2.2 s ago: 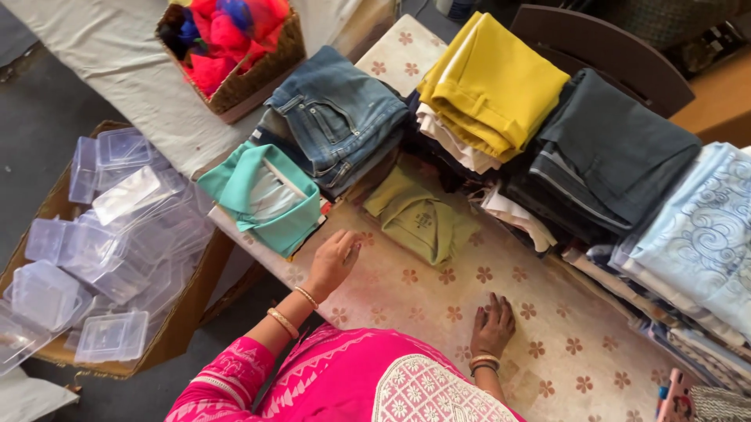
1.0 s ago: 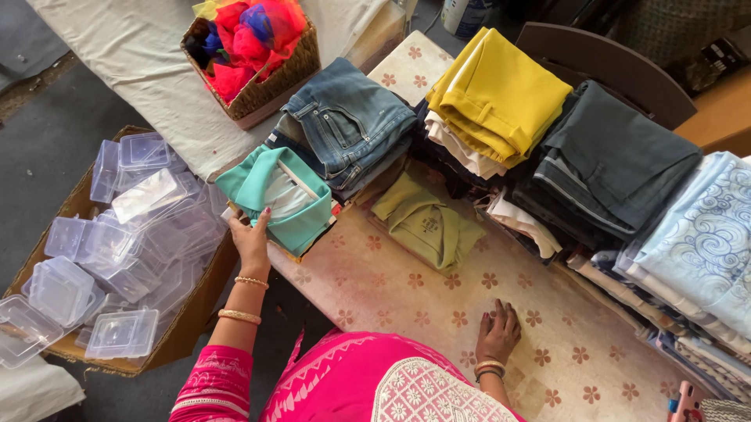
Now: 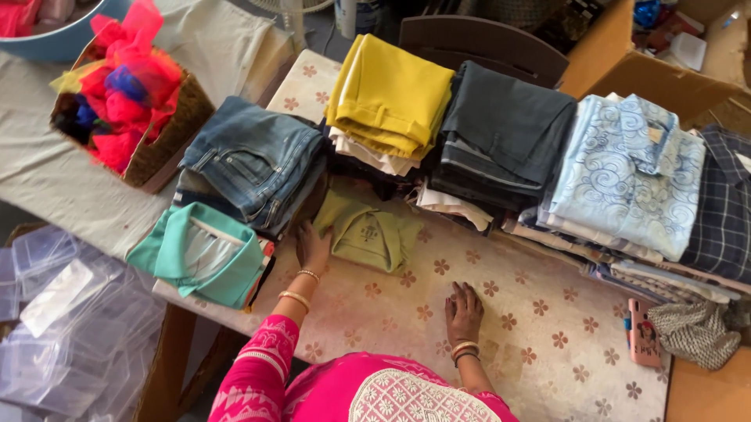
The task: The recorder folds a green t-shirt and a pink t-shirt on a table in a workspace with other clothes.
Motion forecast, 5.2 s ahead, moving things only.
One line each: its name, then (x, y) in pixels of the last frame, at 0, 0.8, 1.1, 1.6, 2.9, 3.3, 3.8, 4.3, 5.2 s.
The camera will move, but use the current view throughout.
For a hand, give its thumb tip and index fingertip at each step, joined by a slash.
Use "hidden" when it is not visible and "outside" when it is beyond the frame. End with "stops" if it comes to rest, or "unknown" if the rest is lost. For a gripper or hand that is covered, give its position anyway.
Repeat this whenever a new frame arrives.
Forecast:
light green t-shirt: (367, 234) (369, 226) (370, 222) (370, 218) (365, 213) (363, 218) (371, 223) (365, 225) (510, 368)
left hand: (333, 227)/(308, 220) (343, 207)/(335, 182) (329, 208)/(337, 181) (334, 208)/(333, 182) (337, 235)/(319, 224) (334, 233)/(314, 225) (339, 225)/(331, 220) (341, 220)/(336, 221) (478, 345)/(484, 320)
right hand: (448, 298)/(455, 281) (400, 229)/(420, 215) (404, 226)/(423, 213) (400, 227)/(419, 209) (394, 220)/(420, 211) (393, 234)/(413, 221) (444, 342)/(455, 322) (463, 372)/(479, 354) (538, 387)/(526, 359)

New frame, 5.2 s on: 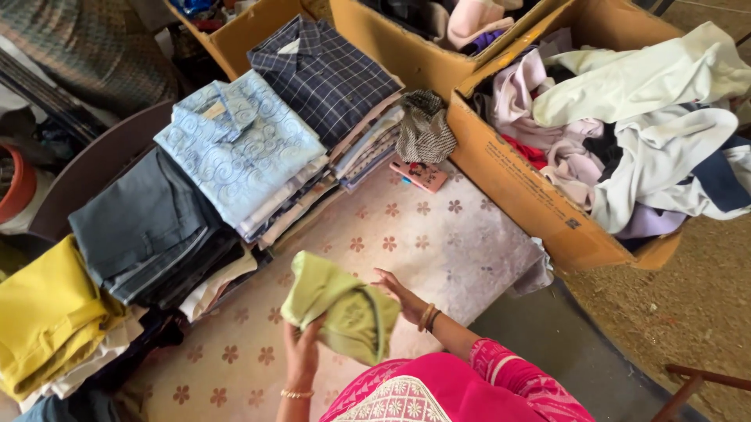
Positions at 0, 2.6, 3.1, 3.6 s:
light green t-shirt: (340, 307) (452, 206) stops
white polo shirt with navy collar: (675, 162) (654, 162) (652, 169) (652, 169)
right hand: (381, 284)/(374, 271) (619, 153)/(650, 143) (610, 109)/(655, 72) (620, 110)/(628, 101)

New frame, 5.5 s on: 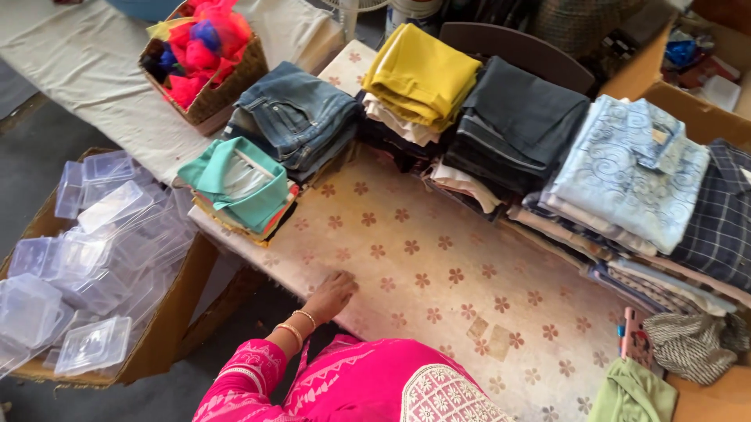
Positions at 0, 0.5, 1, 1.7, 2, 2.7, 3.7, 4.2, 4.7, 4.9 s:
pale pink t-shirt: outside outside outside outside outside outside outside outside (551, 331) (479, 293)
left hand: (350, 298)/(357, 289) (298, 261)/(300, 257) (295, 251)/(297, 246) (359, 251)/(362, 249) (393, 270)/(397, 269) (439, 299)/(445, 298) (427, 304)/(431, 305) (552, 395)/(585, 374) (518, 287)/(524, 282) (463, 223)/(467, 221)

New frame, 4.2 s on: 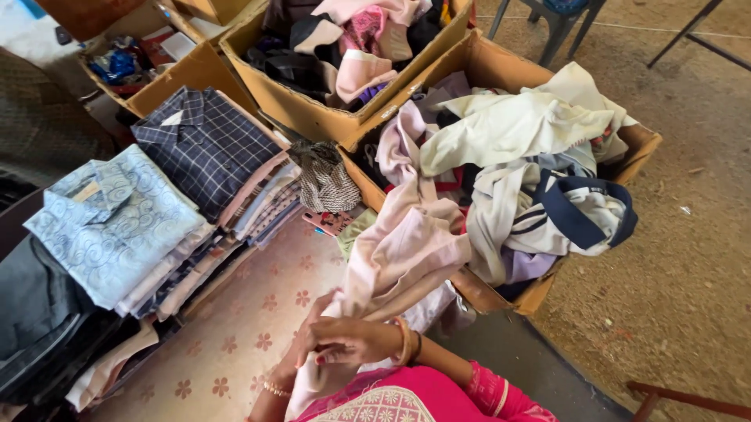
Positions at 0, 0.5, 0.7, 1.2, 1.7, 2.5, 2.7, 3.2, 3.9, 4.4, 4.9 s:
pale pink t-shirt: (393, 258) (301, 309) (266, 349) (243, 371) (254, 369) (236, 373) (232, 377) (242, 395) (223, 392) (255, 393) (259, 388)
left hand: (341, 342)/(337, 299) (229, 349)/(235, 331) (158, 373)/(168, 359) outside (265, 403)/(267, 412) outside outside outside outside outside (174, 419)/(160, 421)
right hand: (325, 376)/(310, 367) (388, 308)/(379, 278) (371, 310)/(368, 293) (347, 319)/(336, 304) (345, 309)/(328, 298) (355, 321)/(352, 309) (355, 317)/(355, 306) (398, 317)/(401, 309) (372, 292)/(372, 278) (396, 333)/(407, 329) (333, 288)/(337, 260)

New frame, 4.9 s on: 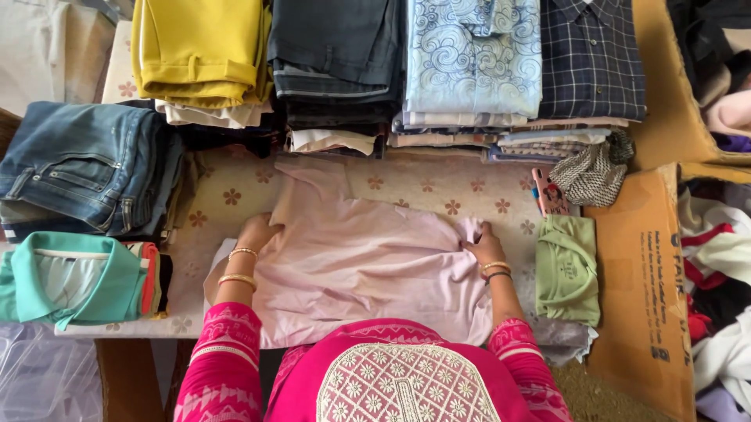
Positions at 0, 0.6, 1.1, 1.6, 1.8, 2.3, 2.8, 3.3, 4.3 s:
pale pink t-shirt: (364, 264) (378, 230) (369, 239) (372, 229) (373, 239) (375, 238) (374, 239) (370, 250) (370, 241)
left hand: (279, 222)/(265, 213) (258, 185)/(242, 176) (262, 283)/(257, 287) (244, 273)/(240, 265) (257, 302)/(252, 298) (254, 287)/(254, 276) (277, 305)/(274, 303) (250, 352)/(250, 357) (256, 191)/(244, 179)
right hand: (465, 240)/(486, 222) (507, 183)/(524, 176) (480, 293)/(504, 284) (530, 277)/(536, 276) (519, 305)/(519, 298) (520, 296)/(523, 292) (506, 303)/(506, 293) (515, 316)/(507, 321) (485, 196)/(491, 190)

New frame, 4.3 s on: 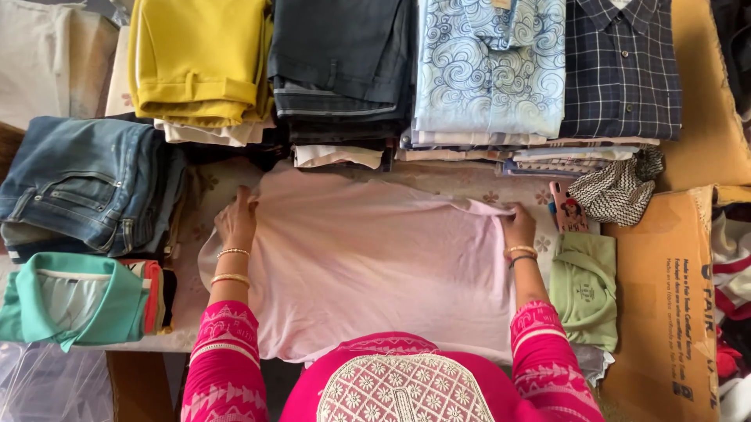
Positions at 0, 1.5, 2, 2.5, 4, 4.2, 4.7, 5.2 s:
pale pink t-shirt: (375, 260) (370, 287) (380, 288) (378, 289) (388, 286) (388, 280) (383, 261) (383, 261)
left hand: (260, 205)/(247, 193) (269, 271)/(261, 258) (279, 228)/(272, 222) (235, 284)/(237, 284) (255, 223)/(245, 217) (248, 208)/(240, 204) (279, 197)/(272, 182) (264, 198)/(236, 184)
right hand: (499, 211)/(506, 204) (508, 277)/(509, 258) (514, 275)/(514, 266) (525, 276)/(527, 271) (521, 241)/(530, 240) (538, 225)/(542, 226) (482, 209)/(492, 195) (466, 223)/(481, 204)

